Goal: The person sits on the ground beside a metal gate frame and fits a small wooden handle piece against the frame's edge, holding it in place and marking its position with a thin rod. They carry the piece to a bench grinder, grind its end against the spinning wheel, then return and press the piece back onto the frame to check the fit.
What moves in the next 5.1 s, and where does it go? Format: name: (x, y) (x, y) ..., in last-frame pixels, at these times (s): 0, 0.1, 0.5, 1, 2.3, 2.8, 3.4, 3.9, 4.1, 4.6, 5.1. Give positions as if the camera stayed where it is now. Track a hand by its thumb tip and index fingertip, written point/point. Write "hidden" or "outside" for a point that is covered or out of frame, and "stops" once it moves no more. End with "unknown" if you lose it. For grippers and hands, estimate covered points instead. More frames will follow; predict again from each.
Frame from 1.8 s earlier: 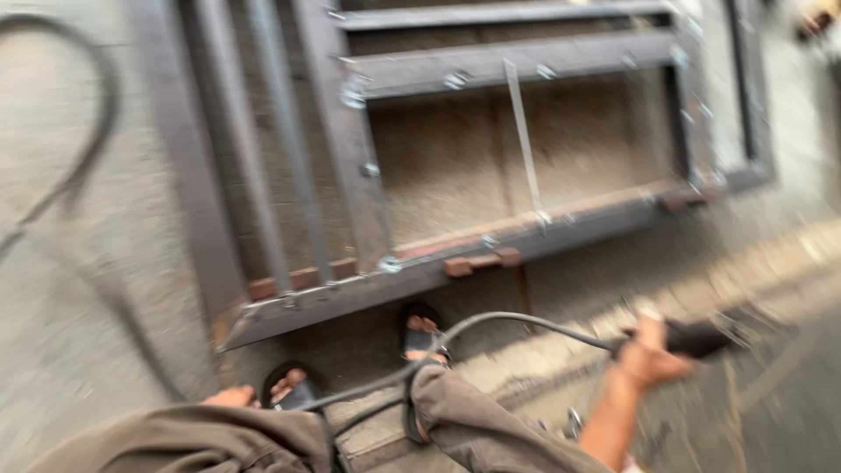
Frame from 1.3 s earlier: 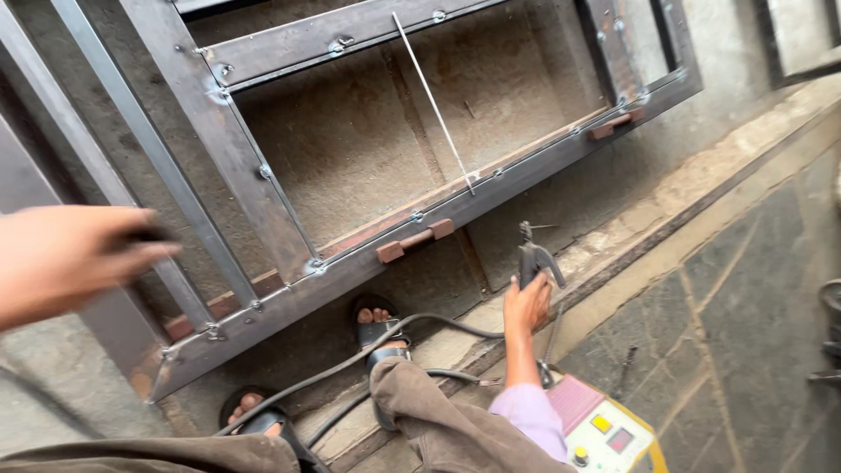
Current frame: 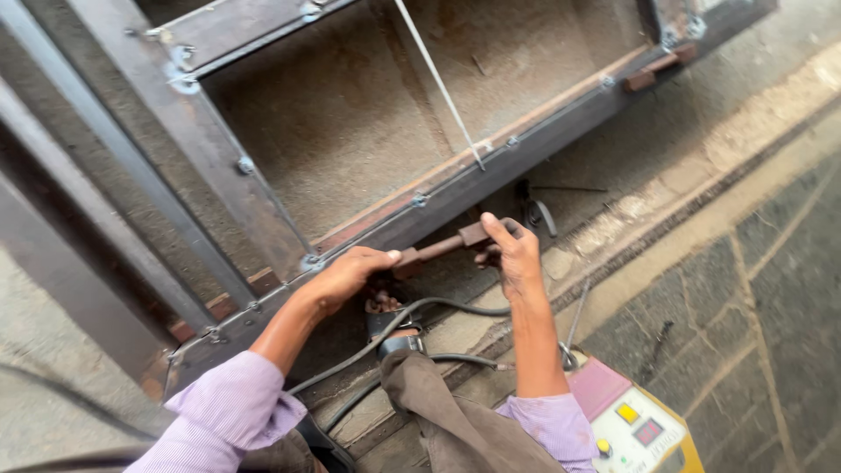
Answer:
brown handle piece with block ends: (440, 247) (437, 249) (432, 249) (425, 250) (326, 302) (325, 300) (324, 301) (325, 300) (325, 300) (327, 300) (370, 274)
left hand: (396, 254)/(402, 276) (393, 252)/(403, 275) (391, 258)/(398, 271) (387, 273)/(382, 248) (305, 307)/(305, 309) (301, 304)/(305, 304) (298, 304)/(302, 304) (299, 303)/(306, 302) (300, 304)/(308, 303) (302, 305)/(309, 304) (354, 305)/(351, 286)
right hand: (489, 216)/(489, 231) (488, 219)/(487, 234) (486, 225)/(478, 228) (466, 244)/(471, 228) (350, 276)/(351, 271) (348, 270)/(354, 271) (347, 271)/(353, 270) (350, 270)/(355, 268) (351, 271)/(356, 269) (353, 271)/(358, 270) (394, 247)/(394, 232)

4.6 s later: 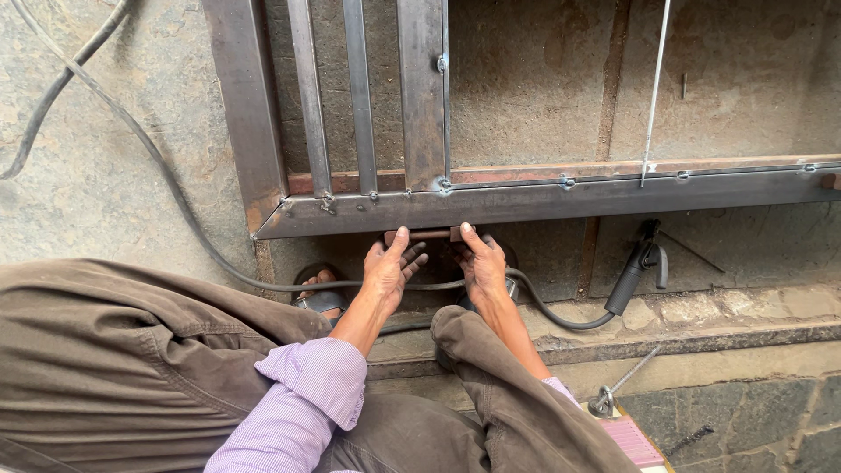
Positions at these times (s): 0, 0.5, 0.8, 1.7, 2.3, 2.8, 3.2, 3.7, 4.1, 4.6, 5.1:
brown handle piece with block ends: (428, 235) (500, 232) (529, 227) (542, 258) (536, 249) (526, 242) (527, 248) (500, 248) (501, 240) (484, 222) (462, 199)
left hand: (404, 227)/(404, 230) (469, 252)/(468, 234) (488, 249)/(489, 225) (524, 263)/(530, 262) (530, 270)/(525, 242) (516, 266)/(514, 232) (512, 269)/(509, 245) (483, 241)/(505, 215) (466, 219)/(482, 199) (463, 214)/(458, 186) (430, 189)/(436, 185)
right hand: (466, 222)/(465, 224) (544, 217)/(545, 204) (545, 240)/(586, 194) (591, 270)/(580, 220) (580, 238)/(583, 236) (570, 267)/(586, 222) (536, 278)/(555, 231) (510, 266)/(495, 269) (507, 258)/(494, 255) (485, 245)/(486, 229) (496, 229)/(502, 198)

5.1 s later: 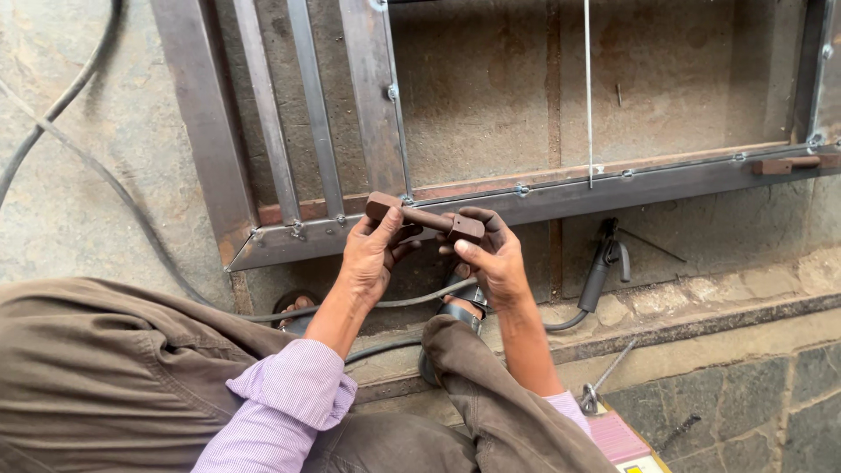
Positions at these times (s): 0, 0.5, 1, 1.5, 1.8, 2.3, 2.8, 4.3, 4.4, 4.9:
brown handle piece with block ends: (426, 218) (432, 223) (409, 259) (403, 252) (403, 252) (404, 251) (404, 253) (404, 257) stops
left hand: (395, 212)/(401, 207) (399, 214)/(406, 210) (388, 256)/(387, 257) (378, 246)/(378, 248) (379, 246)/(381, 247) (380, 244)/(383, 246) (381, 250)/(385, 248) (383, 257)/(385, 254) (382, 258)/(384, 254) (376, 252)/(390, 247)
right hand: (459, 243)/(462, 213) (470, 249)/(469, 227) (438, 248)/(430, 248) (433, 238)/(433, 241) (433, 238)/(434, 242) (434, 236)/(437, 240) (435, 238)/(435, 238) (433, 242)/(433, 243) stops

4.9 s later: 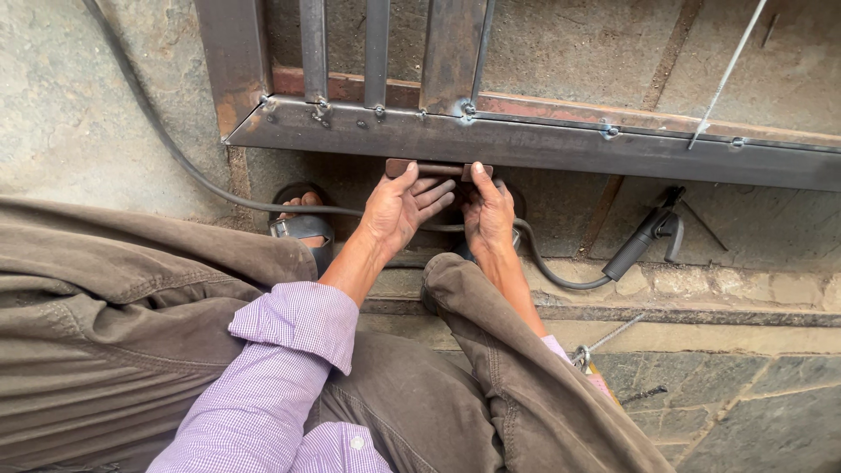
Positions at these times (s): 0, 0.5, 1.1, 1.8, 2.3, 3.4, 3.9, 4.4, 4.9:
black welding electrode holder with cable: (644, 236) (644, 236) (644, 236) (644, 236) (644, 236) (699, 258) (662, 365) (579, 342) (579, 337)
left hand: (416, 156)/(430, 153) (412, 155)/(441, 159) (409, 155)/(438, 164) (413, 151)/(443, 162) (412, 152)/(446, 157) (409, 159)/(434, 170) stops
right hand: (479, 159)/(475, 159) (477, 159)/(473, 158) (475, 160)/(475, 161) (473, 158)/(472, 155) (472, 158)/(470, 158) (669, 235)/(699, 243) (622, 342)/(667, 342) (556, 339)/(571, 330) (554, 336)/(574, 330)

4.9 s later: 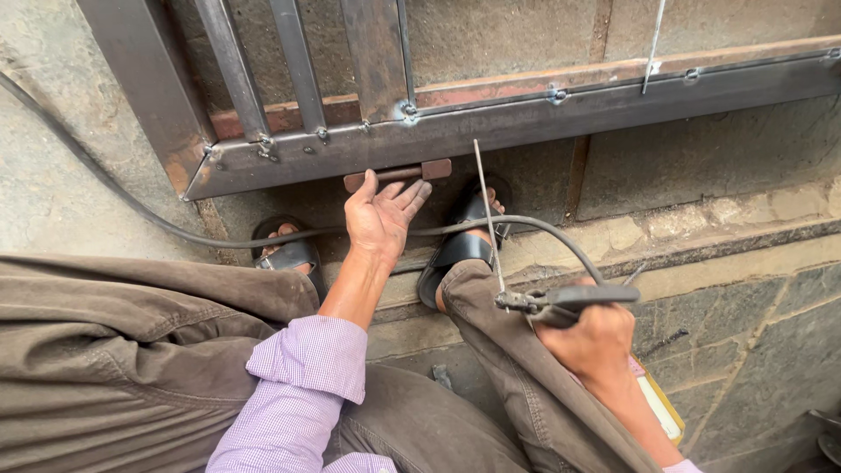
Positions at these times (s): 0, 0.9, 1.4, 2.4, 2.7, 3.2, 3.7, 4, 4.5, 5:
black welding electrode holder with cable: (568, 304) (580, 290) (565, 282) (589, 286) (589, 260) (592, 180) (597, 210) (592, 223) (569, 201) (554, 220)
brown handle piece with block ends: (398, 173) (396, 172) (388, 170) (376, 169) (388, 168) (397, 171) (402, 168) (402, 166) (390, 165) (383, 158)
left hand: (366, 164)/(398, 176) (363, 160)/(395, 172) (356, 165)/(377, 162) (331, 150)/(366, 150) (327, 149)/(374, 160) (327, 136)/(389, 173) (330, 135)/(360, 158) (336, 125)/(372, 153) (323, 126)/(373, 140) (318, 121)/(363, 138)
right hand: (543, 308)/(560, 298) (544, 300)/(574, 284) (530, 293)/(555, 285) (554, 275)/(561, 278) (563, 251)/(589, 265) (573, 175)/(598, 180) (570, 207)/(602, 220) (561, 221)/(594, 233) (542, 192)/(558, 201) (537, 212)/(548, 221)

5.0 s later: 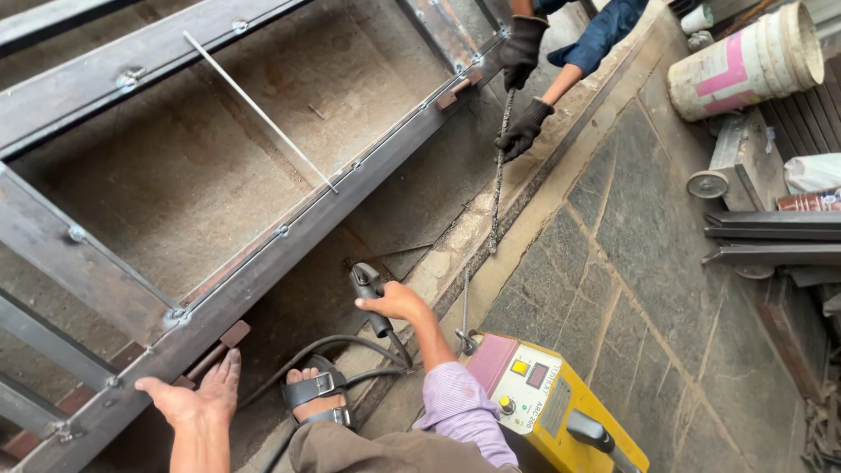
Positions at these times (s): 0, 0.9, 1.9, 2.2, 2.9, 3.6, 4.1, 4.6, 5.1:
brown handle piece with block ends: (210, 359) (202, 360) (191, 365) (192, 366) (197, 365) (198, 367) (190, 380) stops
long thin spattered metal strip: (501, 164) (501, 164) (501, 164) (501, 164) (501, 164) (520, 178) (517, 169) (503, 174) (501, 173)
left hand: (119, 376)/(188, 357) (114, 378)/(187, 347) (105, 380)/(186, 354) (106, 381)/(187, 354) (108, 380)/(194, 356) (108, 379)/(182, 348) (101, 379)/(180, 367) (110, 368)/(175, 360) (110, 370)/(170, 360)
right hand: (351, 302)/(376, 300) (480, 207)/(501, 187) (436, 229)/(448, 217) (423, 234)/(436, 222) (412, 244)/(425, 231) (538, 256)/(559, 249) (540, 250)/(557, 248) (506, 263)/(507, 270) (500, 261)/(501, 269)

